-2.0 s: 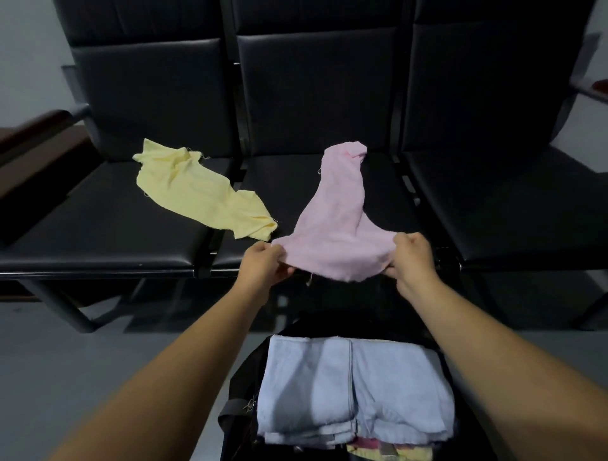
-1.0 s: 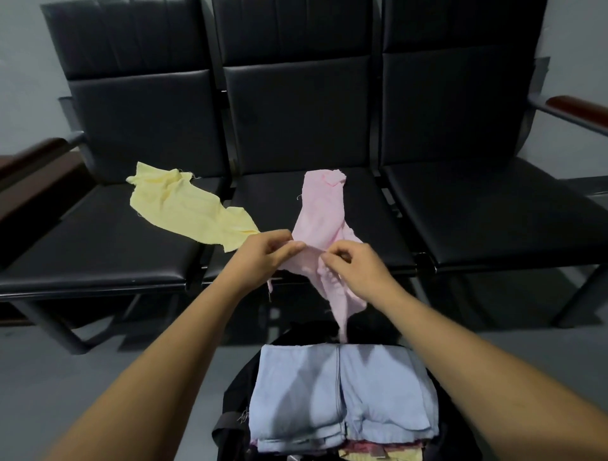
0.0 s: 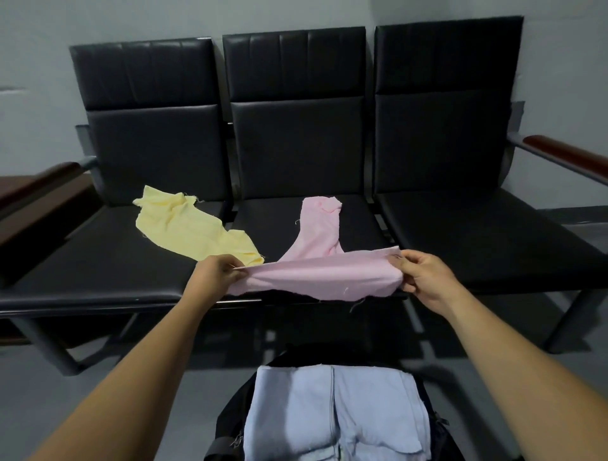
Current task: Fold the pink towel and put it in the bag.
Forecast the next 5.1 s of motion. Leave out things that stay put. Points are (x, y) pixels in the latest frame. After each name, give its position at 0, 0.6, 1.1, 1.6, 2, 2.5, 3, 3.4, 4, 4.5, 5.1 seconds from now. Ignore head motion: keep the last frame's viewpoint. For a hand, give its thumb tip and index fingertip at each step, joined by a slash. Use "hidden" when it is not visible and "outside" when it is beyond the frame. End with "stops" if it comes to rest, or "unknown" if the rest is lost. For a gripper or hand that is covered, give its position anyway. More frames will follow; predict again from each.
pink towel: (317, 259) (358, 142) (344, 271) (334, 292) (324, 284) (347, 270) (359, 273) (343, 268) (362, 276) (357, 271) (380, 296)
left hand: (243, 271)/(243, 271) (185, 20)/(199, 19) outside/(190, 8) (281, 15)/(269, 4) (324, 36)/outside (250, 119)/(276, 149) (272, 93)/(266, 109) (261, 26)/(263, 25) (332, 246)/(340, 245) (307, 157)/(346, 160) (353, 221)/(348, 240)
right hand: (387, 258)/(383, 259) outside outside outside (346, 5)/(339, 7) (392, 61)/(397, 60) (419, 67)/(425, 48) (416, 6)/(402, 19) (394, 34)/(381, 37) (390, 172)/(361, 216) (366, 170)/(357, 172)

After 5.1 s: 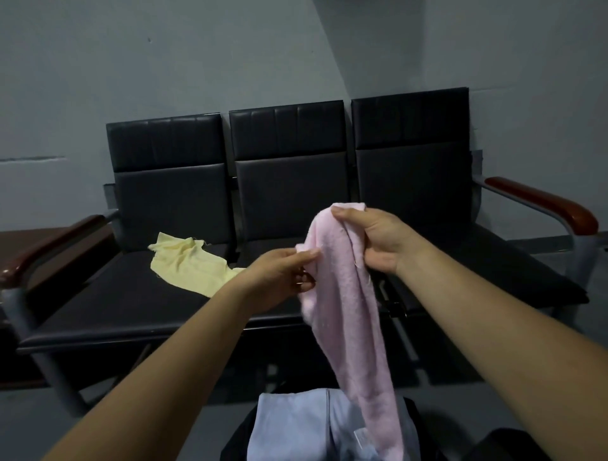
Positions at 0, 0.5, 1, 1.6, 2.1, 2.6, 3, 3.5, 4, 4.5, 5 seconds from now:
pink towel: (347, 304) (327, 293) (324, 295) (325, 269) (323, 221) (320, 263) (322, 300) (321, 298) (322, 306) (320, 314) (324, 317)
left hand: (322, 249)/(323, 264) (304, 223)/(314, 231) (284, 223)/(290, 223) (284, 205)/(284, 200) (292, 161)/(286, 159) (299, 245)/(297, 247) (292, 310)/(290, 309) (290, 309)/(291, 299) (287, 283)/(286, 291) (285, 277)/(284, 283) (298, 283)/(289, 287)
right hand: (329, 214)/(326, 215) (363, 240)/(354, 236) (354, 227)/(344, 225) (356, 196)/(359, 194) (340, 147)/(345, 148) (346, 241)/(347, 239) (351, 296)/(351, 300) (343, 311)/(342, 296) (335, 275)/(335, 279) (325, 272)/(330, 275) (318, 283)/(331, 279)

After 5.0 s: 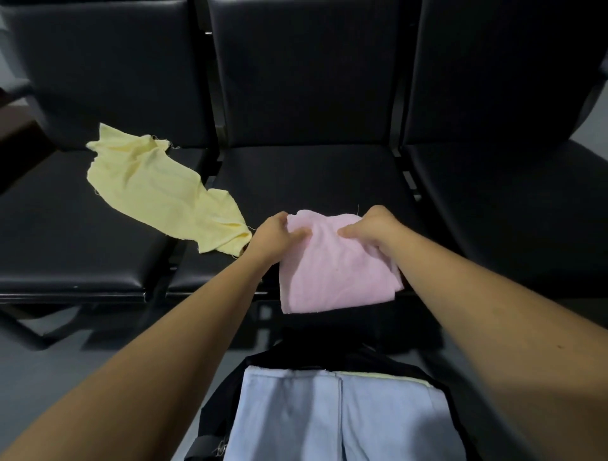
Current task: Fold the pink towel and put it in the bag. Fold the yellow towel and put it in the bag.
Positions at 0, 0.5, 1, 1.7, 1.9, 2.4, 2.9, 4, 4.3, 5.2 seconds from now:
pink towel: (337, 264) (361, 307) (391, 423) (395, 409) stops
yellow towel: (163, 193) (163, 193) (163, 193) (163, 193) (163, 193) (162, 193) (164, 194) (249, 226) (230, 160) (357, 195)
left hand: (308, 228)/(292, 232) (326, 271)/(316, 277) (359, 397)/(340, 386) (306, 337)/(303, 338) (213, 289)/(212, 292) (198, 257)/(195, 235) (207, 246)/(210, 246) outside unknown
right hand: (340, 229)/(360, 223) (386, 279)/(388, 277) (412, 410)/(427, 405) (376, 328)/(377, 338) (309, 284)/(312, 286) (229, 240)/(255, 235) (240, 242)/(254, 247) (405, 295)/(430, 293) outside unknown

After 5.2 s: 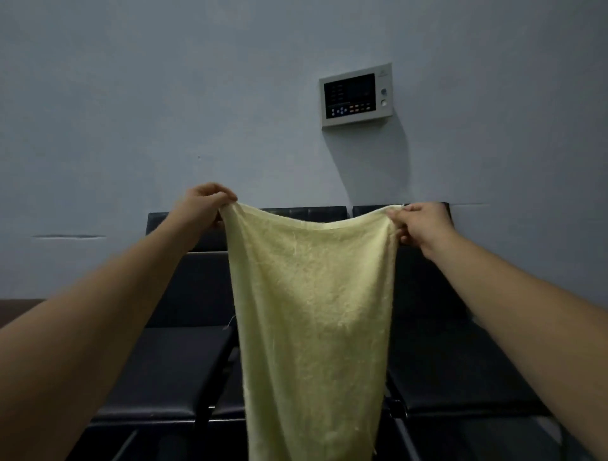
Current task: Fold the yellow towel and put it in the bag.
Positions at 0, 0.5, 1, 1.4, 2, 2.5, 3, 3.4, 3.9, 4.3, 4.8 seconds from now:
yellow towel: (313, 337) (328, 356) (311, 338) (317, 347) (311, 369) (317, 372) (312, 380) (330, 381) (335, 391) (319, 374) (312, 370)
left hand: (227, 199)/(237, 200) (301, 222)/(300, 230) (298, 272)/(296, 277) (279, 226)/(278, 233) (294, 239)/(291, 235) (306, 338)/(310, 334) (298, 273)/(305, 282) (304, 299)/(314, 313) (324, 356)/(332, 360) (301, 298)/(314, 307) (283, 310)/(288, 307)
right hand: (386, 212)/(396, 213) (335, 226)/(328, 232) (325, 221)/(326, 225) (347, 239)/(349, 228) (308, 272)/(304, 263) (332, 250)/(328, 242) (340, 300)/(322, 330) (322, 284)/(314, 291) (342, 294)/(342, 297) (339, 301)/(321, 312) (339, 299)/(334, 299)

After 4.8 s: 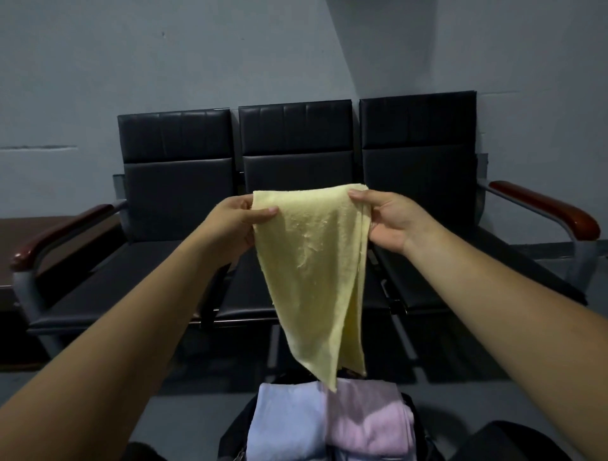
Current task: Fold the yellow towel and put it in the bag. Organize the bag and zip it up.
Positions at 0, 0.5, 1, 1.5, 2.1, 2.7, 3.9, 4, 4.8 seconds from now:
yellow towel: (313, 276) (319, 271) (309, 216) (304, 247) (308, 285) (309, 292) (289, 408) (291, 411) (295, 425)
left hand: (277, 212)/(284, 208) (283, 194)/(286, 191) (279, 155)/(272, 157) (282, 229)/(269, 232) (284, 260)/(280, 263) (293, 276)/(285, 277) (262, 377)/(261, 382) (268, 388)/(259, 390) (305, 441)/(303, 411)
right hand: (346, 198)/(340, 197) (352, 188)/(349, 188) (334, 153)/(338, 155) (334, 223)/(333, 227) (326, 265)/(333, 262) (317, 270)/(329, 269) (305, 380)/(320, 377) (316, 384)/(328, 372) (317, 410)/(336, 375)

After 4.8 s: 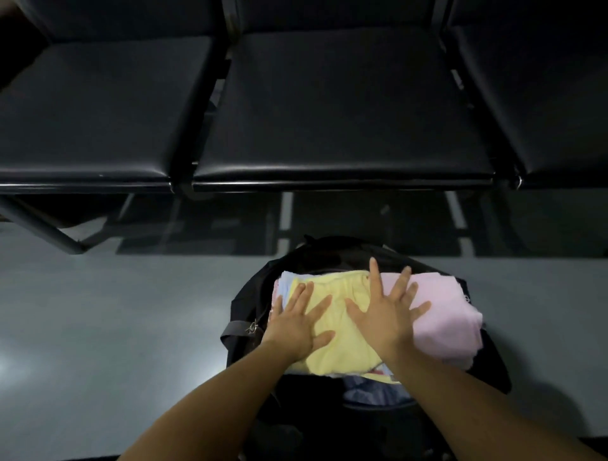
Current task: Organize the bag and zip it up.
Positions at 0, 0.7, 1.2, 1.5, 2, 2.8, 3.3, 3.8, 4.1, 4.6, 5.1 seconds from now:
black duffel bag: (366, 356) (366, 350) (363, 351) (366, 344) (367, 343) (364, 339) (371, 340) (372, 352) (377, 364) (365, 377) (370, 369)
left hand: (331, 330)/(328, 294) (302, 250)/(299, 254) (300, 266)/(296, 253) (279, 249)/(289, 253) (297, 243)/(298, 239) (366, 212)/(352, 215) (407, 227)/(393, 231) (282, 266)/(294, 254) (263, 259)/(265, 253) (265, 301)/(280, 285) (271, 323)/(285, 306)
right hand: (347, 297)/(376, 260) (329, 302)/(340, 281) (328, 302)/(339, 280) (328, 303)/(339, 280) (330, 303)/(339, 280) (329, 308)/(336, 290) (331, 305)/(341, 283) (331, 304)/(341, 286) (335, 301)/(347, 286) (333, 331)/(352, 305) (323, 362)/(312, 315)

